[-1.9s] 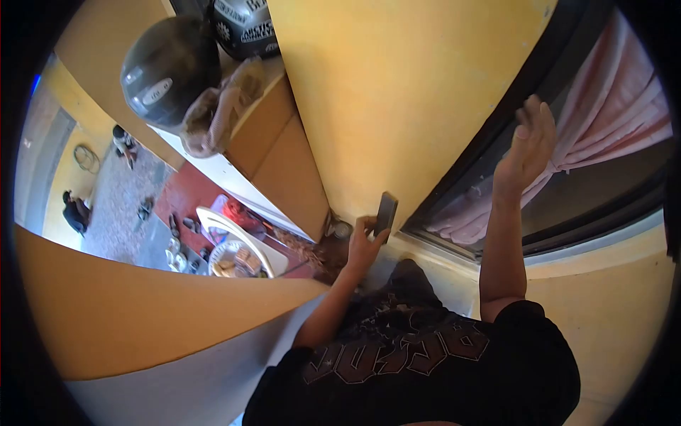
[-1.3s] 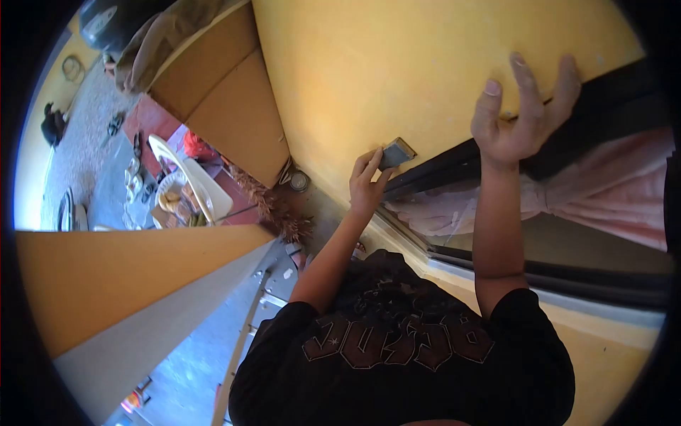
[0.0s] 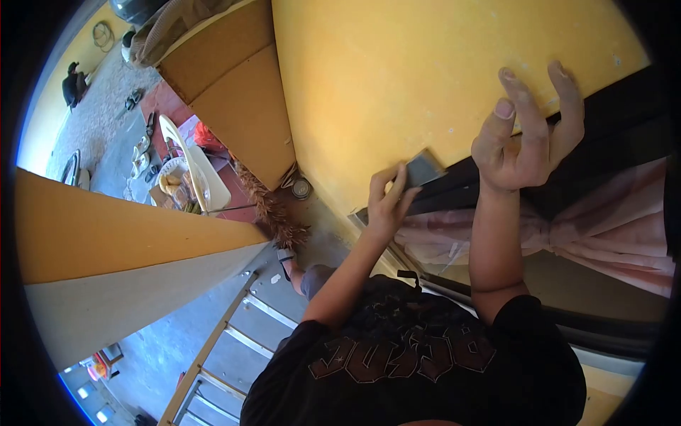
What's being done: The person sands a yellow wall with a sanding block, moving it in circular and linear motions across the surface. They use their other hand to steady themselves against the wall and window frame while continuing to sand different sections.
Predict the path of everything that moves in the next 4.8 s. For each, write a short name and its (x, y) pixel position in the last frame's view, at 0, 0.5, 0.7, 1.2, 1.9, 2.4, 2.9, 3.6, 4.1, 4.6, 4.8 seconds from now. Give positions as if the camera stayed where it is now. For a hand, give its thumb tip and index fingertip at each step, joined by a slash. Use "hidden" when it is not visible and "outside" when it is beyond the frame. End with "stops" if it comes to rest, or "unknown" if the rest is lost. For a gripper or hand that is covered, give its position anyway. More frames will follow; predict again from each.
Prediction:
dark grey sanding block: (420, 170) (444, 152) (404, 168) (428, 147) (403, 166) (431, 150) (408, 156) (390, 136) (379, 151) (407, 133) (376, 104)
left hand: (416, 188)/(404, 163) (425, 177)/(413, 148) (407, 185)/(390, 162) (425, 173)/(408, 143) (405, 183)/(390, 161) (420, 174)/(406, 149) (406, 177)/(393, 153) (390, 156)/(372, 134) (383, 163)/(367, 143) (400, 149)/(388, 123) (375, 125)/(359, 103)
right hand: (514, 97)/(512, 73) (511, 102)/(511, 78) (517, 103)/(518, 76) (501, 107)/(506, 86) (506, 142)/(505, 90) (511, 164)/(502, 93) (514, 160)/(502, 91) (509, 142)/(500, 92) (505, 144)/(499, 102) (510, 136)/(498, 96) (497, 134)/(492, 103)

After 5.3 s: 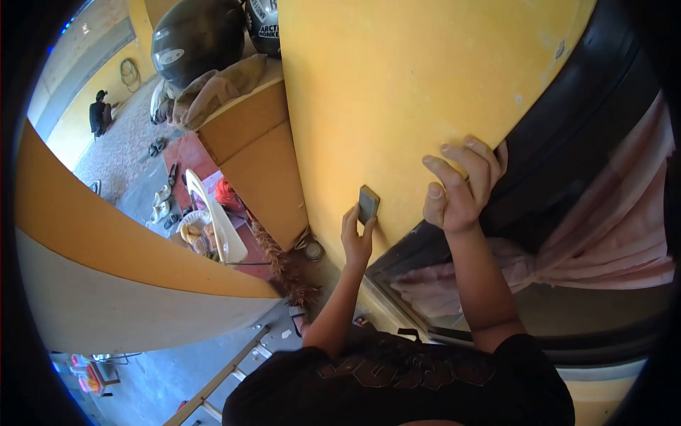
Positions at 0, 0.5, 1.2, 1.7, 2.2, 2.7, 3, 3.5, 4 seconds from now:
dark grey sanding block: (367, 204) (371, 195) (367, 201) (369, 171) (362, 158) (356, 174) (364, 145) (364, 169) (358, 173)
left hand: (373, 217)/(358, 203) (376, 209)/(361, 193) (372, 214)/(357, 197) (372, 189)/(356, 169) (365, 178)/(350, 158) (361, 190)/(346, 175) (365, 165)/(348, 145) (360, 189)/(347, 169) (355, 190)/(343, 167)
right hand: (430, 183)/(430, 160) (433, 182)/(431, 162) (431, 186)/(432, 162) (426, 184)/(431, 168) (427, 177)/(433, 170) (422, 178)/(433, 171) (418, 180)/(430, 167) (437, 158)/(457, 129) unknown

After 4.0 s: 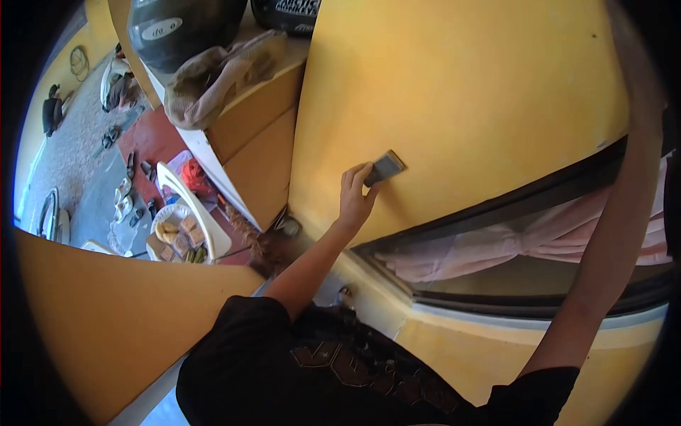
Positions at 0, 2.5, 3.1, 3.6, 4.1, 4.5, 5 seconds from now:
dark grey sanding block: (384, 168) (402, 245) (385, 187) (397, 176) (425, 181) stops
left hand: (379, 183)/(370, 163) (395, 258)/(398, 238) (388, 202)/(378, 180) (400, 191)/(390, 169) (425, 198)/(416, 176) (424, 196)/(414, 172) (415, 200)/(416, 177)

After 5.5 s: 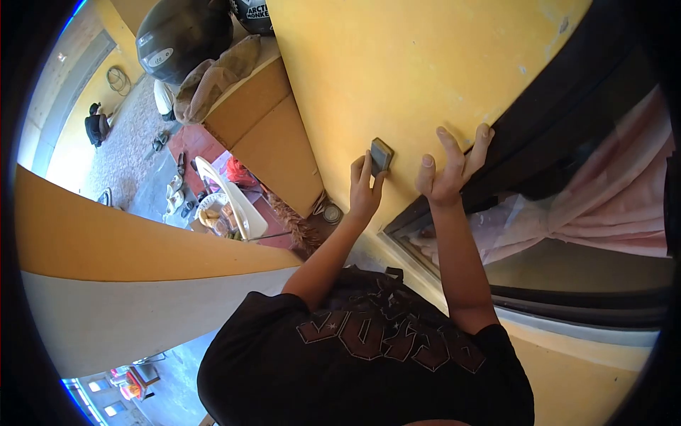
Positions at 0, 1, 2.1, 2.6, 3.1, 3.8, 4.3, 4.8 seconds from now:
dark grey sanding block: (380, 157) (400, 133) (414, 158) (427, 169) (418, 169) (426, 157) (416, 135) (430, 155)
left hand: (384, 172)/(367, 150) (403, 158)/(382, 135) (418, 176)/(396, 154) (429, 190)/(410, 171) (421, 192)/(405, 177) (420, 177)/(403, 159) (422, 166)/(402, 146) (434, 181)/(416, 163)
right hand: (426, 155)/(443, 126) (427, 159)/(452, 136) (457, 219)/(473, 138) (461, 227)/(489, 152) (462, 223)/(495, 154) (451, 216)/(478, 154) (446, 211)/(477, 152) (453, 226)/(489, 149)

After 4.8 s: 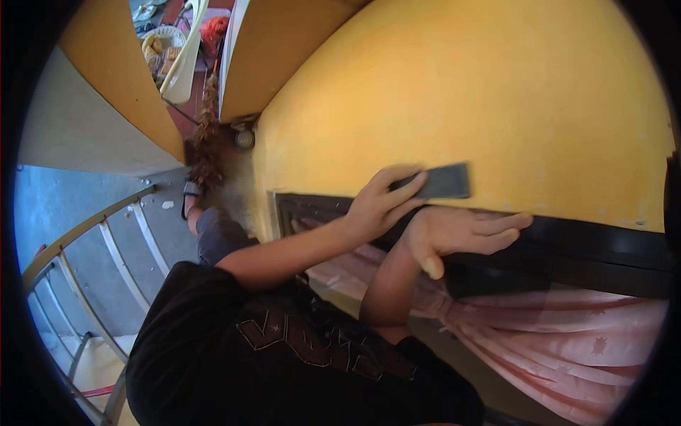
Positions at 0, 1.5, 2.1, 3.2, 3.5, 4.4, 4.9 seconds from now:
dark grey sanding block: (439, 182) (404, 146) (440, 180) (380, 222) (382, 198) (368, 321) (384, 283)
left hand: (416, 206)/(424, 177) (389, 164)/(393, 140) (425, 171)/(436, 184) (368, 204)/(374, 225) (369, 177)/(379, 203) (361, 296)/(336, 309) (356, 285)/(384, 272)
right hand: (437, 271)/(522, 234) (430, 257)/(512, 227) (414, 285)/(488, 247) (313, 254)/(371, 239) (296, 250)/(352, 225) (404, 335)/(434, 324) (390, 300)/(415, 285)

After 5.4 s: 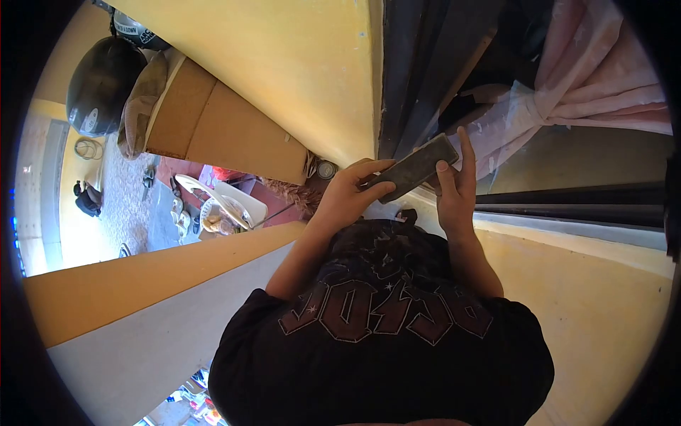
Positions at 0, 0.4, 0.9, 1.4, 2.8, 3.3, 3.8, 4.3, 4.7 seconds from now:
dark grey sanding block: (416, 168) (412, 161) (355, 138) (354, 100) (350, 70) (356, 105) (350, 86) (310, 53) (305, 72)
left hand: (391, 187)/(391, 164) (394, 182)/(395, 151) (362, 162)/(340, 140) (368, 118)/(345, 117) (366, 101)/(340, 95) (373, 118)/(352, 116) (363, 107)/(343, 109) (329, 74)/(306, 79) (319, 89)/(297, 93)
right hand: (441, 164)/(456, 131) (433, 165)/(456, 131) (405, 153)/(440, 104) unknown

